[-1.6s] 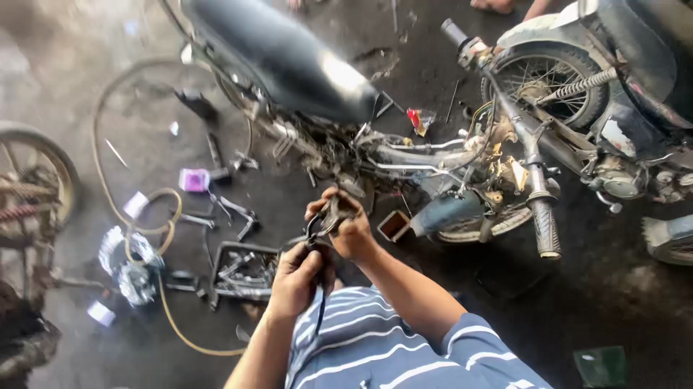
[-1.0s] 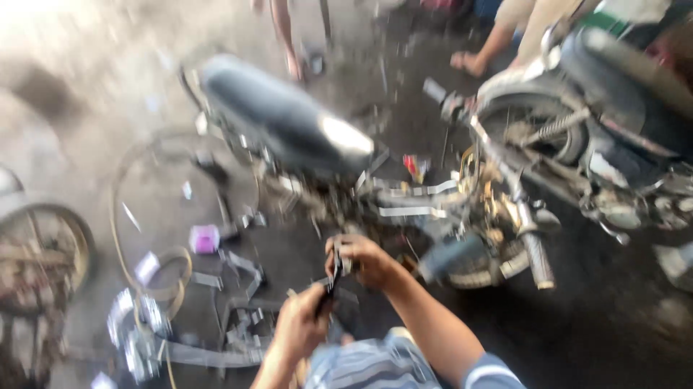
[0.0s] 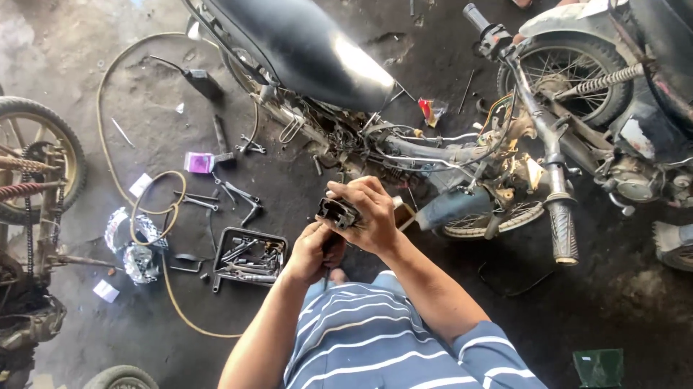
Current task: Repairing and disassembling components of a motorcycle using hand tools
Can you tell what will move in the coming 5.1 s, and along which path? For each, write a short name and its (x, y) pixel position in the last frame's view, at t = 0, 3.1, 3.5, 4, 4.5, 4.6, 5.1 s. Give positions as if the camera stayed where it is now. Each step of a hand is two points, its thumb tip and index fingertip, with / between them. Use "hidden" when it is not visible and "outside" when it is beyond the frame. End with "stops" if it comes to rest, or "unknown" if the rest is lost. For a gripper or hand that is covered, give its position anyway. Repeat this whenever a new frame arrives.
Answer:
motorcycle handlebar with black grip: (535, 110) (535, 110) (535, 110) (535, 110) (551, 118) (552, 119) (559, 112)
black throttle housing with cable: (338, 212) (372, 219) (421, 254) (517, 269) (571, 236) (572, 235) hidden
left hand: (334, 221)/(340, 238) (315, 246)/(299, 211) (395, 223)/(398, 214) (539, 234)/(510, 205) (523, 262)/(503, 240) (526, 262)/(502, 238) (535, 261)/(507, 231)
right hand: (317, 218)/(327, 183) (349, 219)/(366, 192) (410, 262)/(412, 230) (518, 260)/(511, 252) (560, 229)/(555, 219) (559, 225)/(554, 217) (553, 220)/(546, 212)

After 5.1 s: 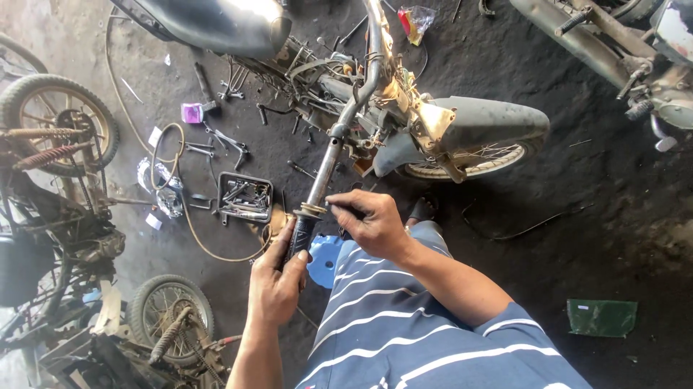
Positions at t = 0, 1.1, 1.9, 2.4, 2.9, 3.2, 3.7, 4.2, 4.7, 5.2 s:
black throttle housing with cable: hidden hidden hidden (345, 200) (349, 195) (348, 190) (349, 196) (338, 182) (354, 156) (350, 136)
left hand: (301, 253)/(295, 218) (309, 230)/(288, 197) (306, 239)/(304, 220) (306, 236)/(308, 220) (316, 197)/(319, 193) (319, 196)/(321, 182) (314, 253)/(293, 220) (295, 226)/(290, 195) (334, 153)/(340, 153) (340, 139)/(343, 142)
right hand: (333, 208)/(327, 200) (326, 206)/(323, 204) (330, 209)/(327, 207) (338, 217)/(340, 181) (329, 211)/(345, 175) (327, 210)/(341, 188) (328, 214)/(342, 202) (327, 214)/(343, 199) (341, 172)/(359, 163) (363, 142)/(356, 161)

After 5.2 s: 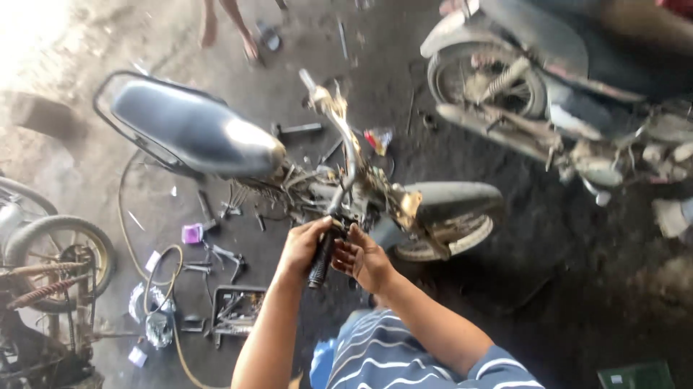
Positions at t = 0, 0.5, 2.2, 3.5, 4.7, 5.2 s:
black throttle housing with cable: (340, 228) (340, 224) (363, 214) hidden hidden hidden
small black housing cover: hidden hidden (334, 265) (334, 265) (306, 275) (236, 306)
long dark-handled screwdriver: (300, 274) (300, 274) (300, 274) (300, 274) (273, 281) (228, 314)
right hand: (351, 223)/(348, 240) (335, 216)/(341, 223) (447, 299)/(457, 288) (343, 308)/(347, 299) (305, 280)/(306, 273) (214, 312)/(220, 300)

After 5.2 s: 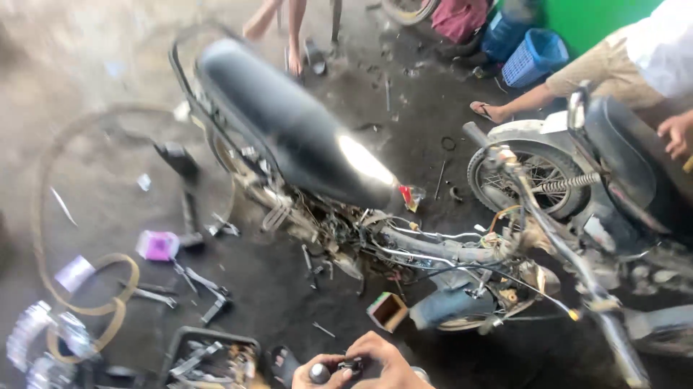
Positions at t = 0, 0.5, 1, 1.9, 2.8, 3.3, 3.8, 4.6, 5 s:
black throttle housing with cable: (531, 285) (531, 285) (531, 285) (531, 285) (531, 285) (531, 285) (531, 285) (531, 285) (528, 301)
small black housing cover: (351, 366) (407, 384) outside (462, 382) (451, 370) (449, 366) (461, 363) (594, 295) (615, 280)
long dark-handled screwdriver: (318, 374) (365, 381) outside (413, 373) (405, 358) (404, 355) (435, 381) (578, 306) (609, 278)
left hand: (347, 373)/(343, 361) outside/(402, 381) outside (454, 386)/(445, 381) (448, 375)/(433, 366) (444, 370)/(432, 366) (477, 385)/(468, 360) (596, 309)/(599, 293) (620, 284)/(623, 273)
right hand: (351, 380)/(348, 358) (419, 383)/(408, 374) outside/(475, 388) (480, 382)/(473, 378) (468, 365)/(459, 363) (461, 357)/(454, 356) (459, 345)/(451, 345) (569, 333)/(556, 332) (570, 308)/(550, 299)

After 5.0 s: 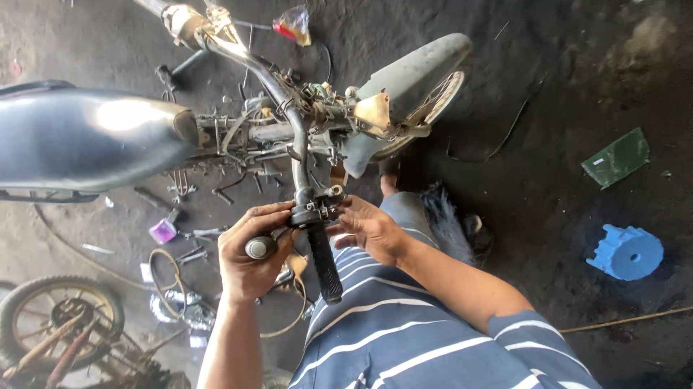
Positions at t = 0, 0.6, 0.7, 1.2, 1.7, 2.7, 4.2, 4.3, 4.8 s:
black throttle housing with cable: (316, 218) (322, 225) (324, 222) (329, 217) (337, 218) (334, 213) stops
small black housing cover: (304, 214) (314, 214) (315, 212) (317, 214) (323, 214) (320, 210) stops
long dark-handled screwdriver: (261, 247) (278, 250) (279, 248) (80, 340) (24, 190) outside hidden (44, 151) outside
left hand: (297, 228)/(289, 218) (297, 238)/(303, 211) (295, 241)/(302, 210) (25, 373)/(56, 304) outside outside unknown
right hand: (337, 217)/(331, 207) (328, 213)/(321, 207) (326, 210)/(321, 206) (318, 197)/(309, 203) (326, 196)/(314, 210) (316, 192)/(315, 205) (316, 190)/(315, 208) (317, 187)/(310, 211) (318, 185)/(316, 203)

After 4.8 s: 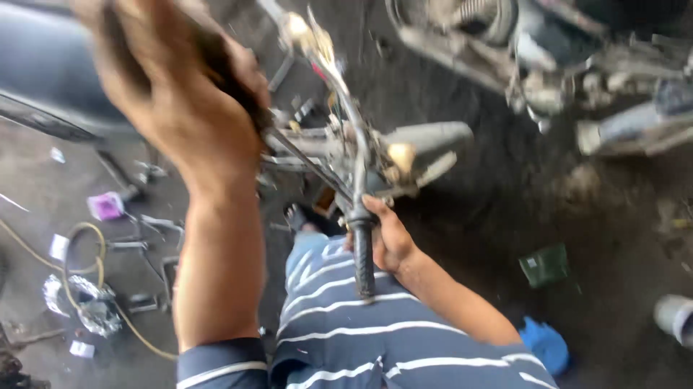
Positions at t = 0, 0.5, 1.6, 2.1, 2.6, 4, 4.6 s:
black throttle housing with cable: (364, 221) (366, 224) (365, 216) (368, 209) (366, 206) (358, 201) (358, 203)
small black housing cover: (358, 215) (361, 218) (360, 209) (362, 204) (360, 201) (352, 195) (352, 197)
long dark-handled screwdriver: (251, 113) (268, 110) (326, 114) (334, 121) (331, 129) (332, 120) (334, 143)
left hand: (147, 0)/(167, 19) (194, 9)/outside (362, 84)/(341, 67) (369, 105)/(356, 79) (327, 64)/(340, 64) (307, 63)/(355, 70) (312, 110)/(347, 108)
right hand: (365, 195)/(353, 211) (367, 202)/(359, 211) (365, 192)/(353, 205) (364, 185)/(358, 205) (362, 180)/(356, 198) (366, 182)/(350, 192) (369, 192)/(349, 196)

